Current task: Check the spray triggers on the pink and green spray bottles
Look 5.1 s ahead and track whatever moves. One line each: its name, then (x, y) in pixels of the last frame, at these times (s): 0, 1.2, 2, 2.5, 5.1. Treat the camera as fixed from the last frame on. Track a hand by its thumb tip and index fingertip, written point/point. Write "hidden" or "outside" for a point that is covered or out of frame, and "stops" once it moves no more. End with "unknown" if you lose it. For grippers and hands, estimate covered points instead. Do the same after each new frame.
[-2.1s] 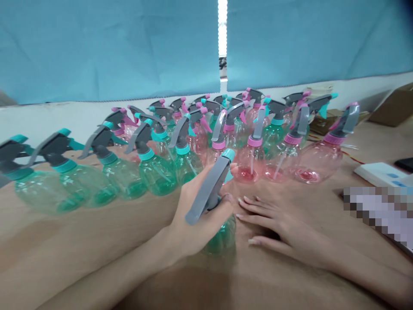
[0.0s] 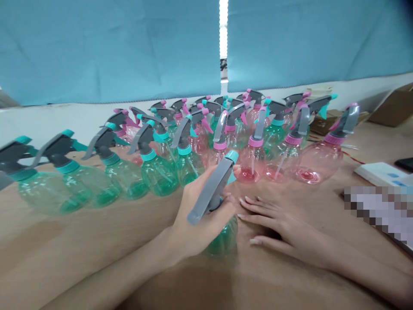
green spray bottle with grey and teal trigger head: (218, 214) (218, 223) (192, 231) (37, 296) outside
green spray bottle with grey and teal trigger head: (37, 185) (37, 185) (37, 185) (37, 185) outside
left hand: (229, 198)/(228, 197) (235, 207)/(239, 201) (218, 222)/(217, 181) (51, 279)/(51, 219) outside

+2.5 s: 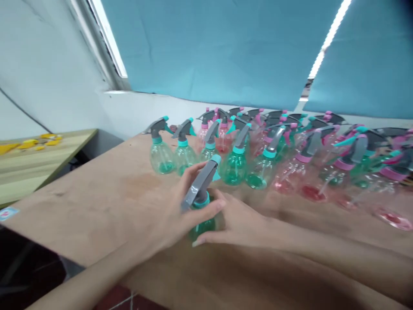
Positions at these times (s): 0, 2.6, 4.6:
green spray bottle with grey and teal trigger head: (201, 207) (150, 184) hidden
green spray bottle with grey and teal trigger head: (161, 152) (138, 152) (276, 197)
left hand: (218, 199)/(210, 166) (138, 147)/(134, 141) (330, 185)/(337, 161)
right hand: (196, 250)/(193, 195) (148, 184)/(155, 175) (310, 250)/(290, 206)

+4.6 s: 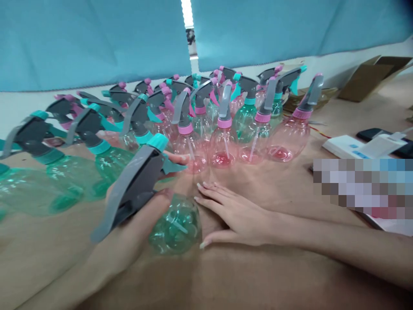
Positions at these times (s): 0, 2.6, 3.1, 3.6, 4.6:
green spray bottle with grey and teal trigger head: (160, 205) (156, 213) (152, 215) (154, 217) (157, 212)
left hand: (176, 180)/(181, 142) (175, 199)/(193, 167) (176, 198)/(188, 170) (175, 199)/(178, 187) (169, 201)/(183, 171)
right hand: (203, 253)/(197, 198) (209, 228)/(199, 195) stops

